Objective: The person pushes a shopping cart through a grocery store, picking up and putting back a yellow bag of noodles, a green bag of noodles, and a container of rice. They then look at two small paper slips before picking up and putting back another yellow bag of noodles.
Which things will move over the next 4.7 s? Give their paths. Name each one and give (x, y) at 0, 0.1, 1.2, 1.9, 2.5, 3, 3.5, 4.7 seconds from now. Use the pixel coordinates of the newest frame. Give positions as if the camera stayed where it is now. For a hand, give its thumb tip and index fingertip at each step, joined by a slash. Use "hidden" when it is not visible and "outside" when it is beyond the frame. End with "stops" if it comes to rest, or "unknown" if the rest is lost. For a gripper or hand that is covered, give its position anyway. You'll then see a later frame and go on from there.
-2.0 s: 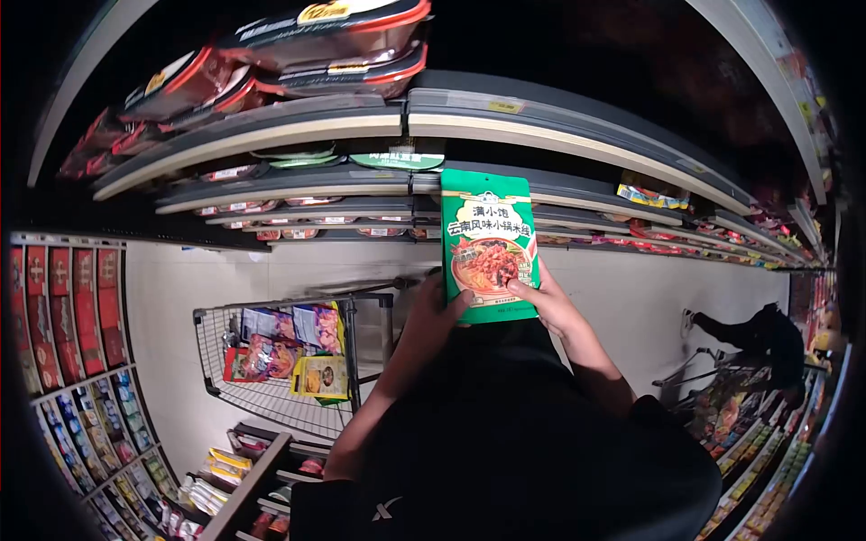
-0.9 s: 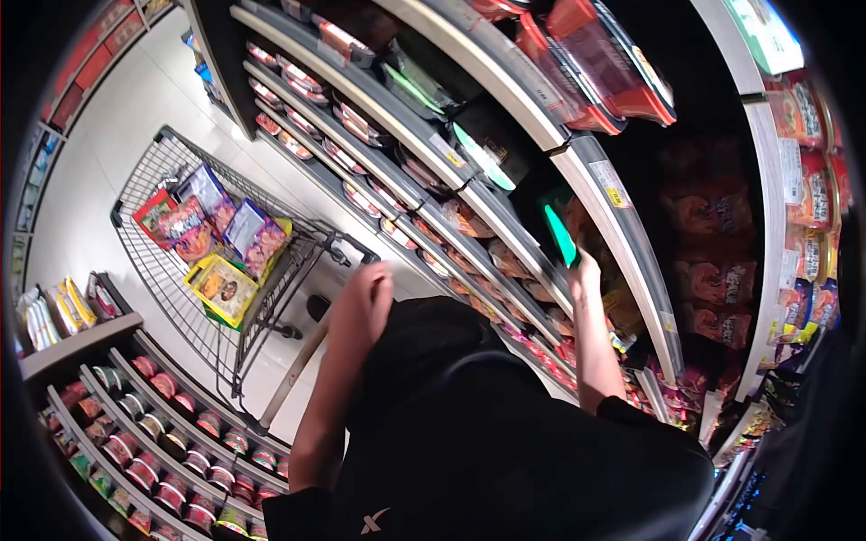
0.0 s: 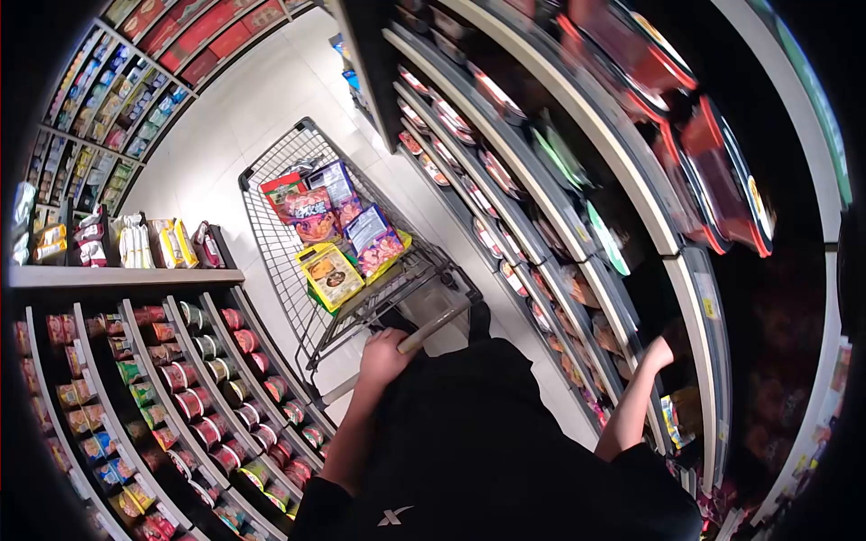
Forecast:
wire shopping cart: (341, 250) (333, 244) (263, 171) (239, 119) (219, 96) (214, 86) (216, 85) (213, 154)
left hand: (418, 347)/(405, 340) (412, 342)/(399, 336) (261, 247)/(262, 260) (232, 181)/(235, 193) (222, 140)/(222, 154) (226, 116)/(227, 129) (245, 94)/(244, 102) (267, 124)/(265, 125)
right hand: (671, 323)/(683, 321) (661, 332)/(661, 332) (341, 191)/(343, 193) (295, 125)/(298, 128) (272, 90)/(275, 93) (269, 68)/(271, 70) (275, 43)/(276, 45) (269, 71)/(269, 71)

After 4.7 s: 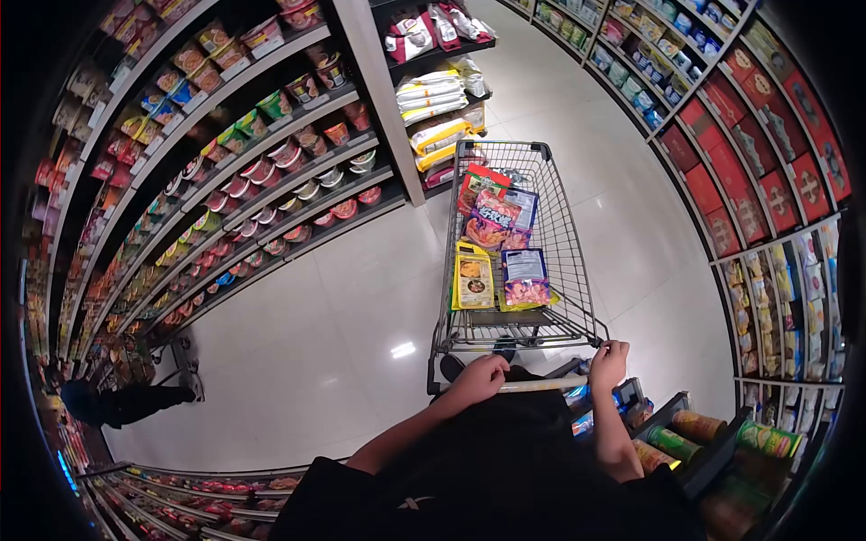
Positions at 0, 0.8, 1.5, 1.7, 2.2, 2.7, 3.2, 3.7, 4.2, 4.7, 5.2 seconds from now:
wire shopping cart: (511, 257) (391, 285) (299, 330) (288, 342) (291, 378) (335, 408) (388, 436) (457, 450) stops
left hand: (502, 375)/(504, 369) (435, 401)/(438, 400) (391, 389)/(393, 388) (372, 386)/(376, 386) (454, 372)/(451, 374) (588, 338)/(584, 342) (627, 340)/(622, 344) (612, 337)/(607, 340) (615, 333)/(610, 333) stops
right hand: (605, 348)/(606, 347) (527, 329)/(527, 328) (412, 281)/(410, 282) (377, 289)/(379, 289) (355, 325)/(354, 311) (374, 337)/(361, 324) (403, 411)/(390, 412) outside outside outside unknown

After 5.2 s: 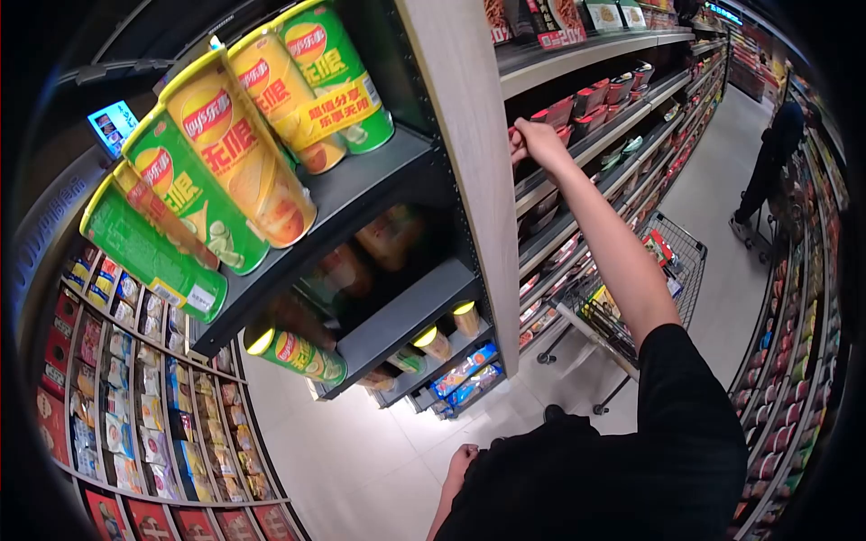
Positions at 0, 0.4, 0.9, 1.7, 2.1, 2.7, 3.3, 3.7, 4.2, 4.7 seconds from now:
wire shopping cart: (625, 291) (647, 282) (658, 289) (657, 273) (659, 266) (670, 249) (669, 238) stops
left hand: (476, 450)/(475, 448) (475, 429)/(476, 427) (574, 351)/(573, 352) (606, 339)/(607, 332) (598, 319)/(594, 296) (622, 284)/(622, 269) (612, 295)/(611, 286) (585, 271)/(584, 266) (557, 285)/(557, 281) (566, 286)/(565, 281)
right hand: (518, 121)/(515, 142) (590, 323)/(604, 320) (611, 364)/(625, 361) (621, 348)/(636, 347) (635, 336)/(646, 335) (657, 307)/(663, 308) (659, 263)/(661, 261) (589, 177)/(591, 183) (545, 147)/(549, 156) (519, 183)/(513, 177)

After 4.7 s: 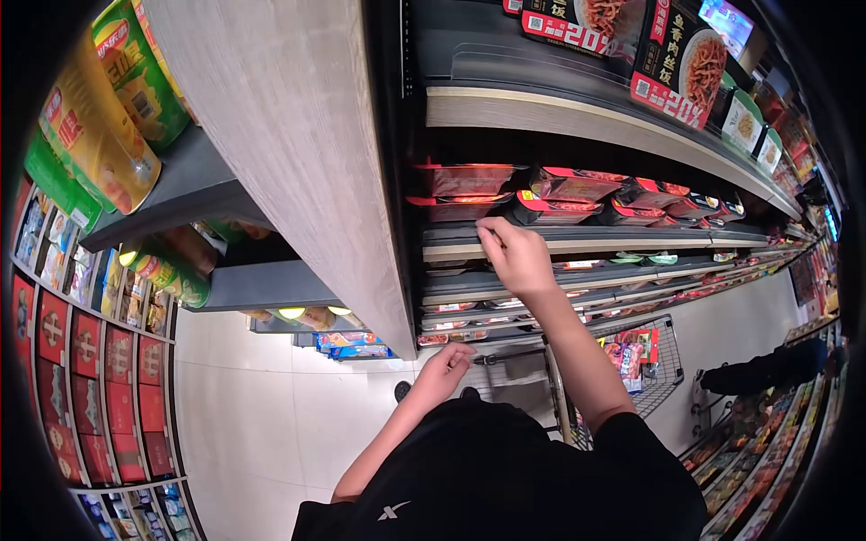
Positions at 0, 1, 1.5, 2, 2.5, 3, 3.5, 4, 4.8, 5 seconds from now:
left hand: (467, 362)/(471, 354) (462, 360)/(467, 350) (516, 317)/(514, 308) (509, 306)/(510, 302) (512, 321)/(515, 321) (532, 355)/(534, 352) (577, 388)/(579, 386) (593, 411)/(594, 411) (571, 415)/(571, 412) (568, 413)/(566, 412)
right hand: (486, 233)/(487, 220) (476, 249)/(477, 226) (486, 242)/(486, 227) (480, 237)/(481, 226) (487, 251)/(488, 224) (525, 314)/(529, 283) (562, 393)/(569, 393) (556, 404)/(560, 404) (555, 376)/(562, 367) (548, 371)/(553, 360)

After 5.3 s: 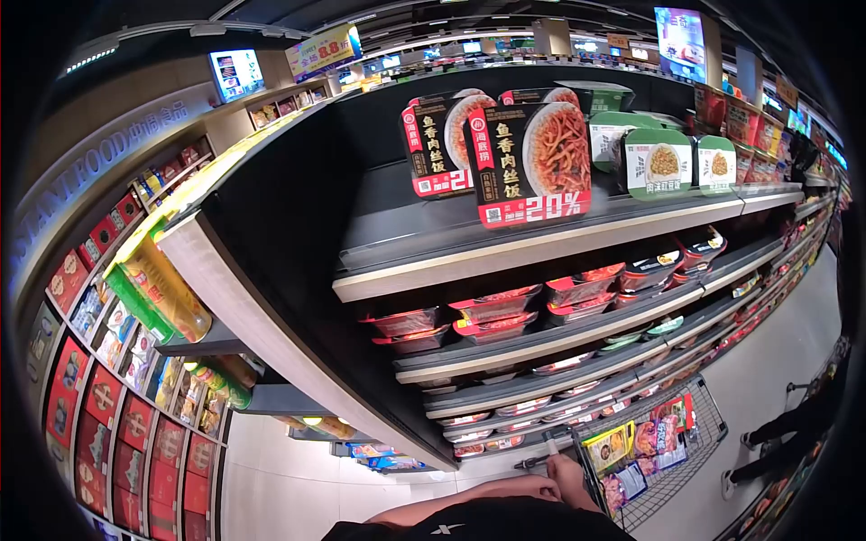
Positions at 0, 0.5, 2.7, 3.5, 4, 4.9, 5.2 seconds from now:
wire shopping cart: (647, 453) (640, 450) (700, 437) (750, 420) (752, 402) (725, 385) (728, 384)
left hand: (554, 499)/(555, 499) (545, 497)/(552, 491) (455, 502)/(455, 501) (552, 498)/(543, 499) (547, 489)/(540, 494) (589, 478)/(578, 474) (590, 496)/(580, 493)
right hand: (551, 466)/(550, 463) (549, 464)/(551, 461) (647, 471)/(650, 466) (688, 474)/(690, 476) (695, 457)/(698, 460) (697, 443)/(691, 453) (698, 442)/(693, 451)

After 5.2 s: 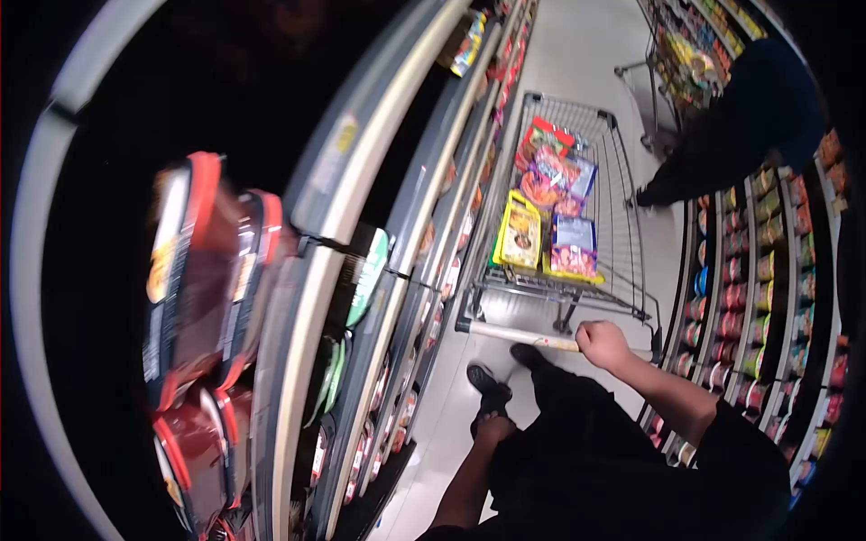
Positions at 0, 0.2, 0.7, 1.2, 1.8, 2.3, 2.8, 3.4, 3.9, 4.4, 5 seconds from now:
wire shopping cart: (563, 214) (572, 212) (583, 214) (560, 223) (555, 217) (559, 212) (550, 209) (558, 211) (552, 211) (549, 230) (557, 234)
left hand: (515, 427)/(504, 423) (525, 431)/(514, 430) (529, 416)/(518, 412) (522, 415)/(512, 410) (516, 410)/(511, 410) (515, 413)/(508, 411) (513, 412)/(509, 409) (522, 409)/(515, 406) (529, 409)/(520, 408) (521, 408)/(517, 414) (499, 431)/(498, 427)

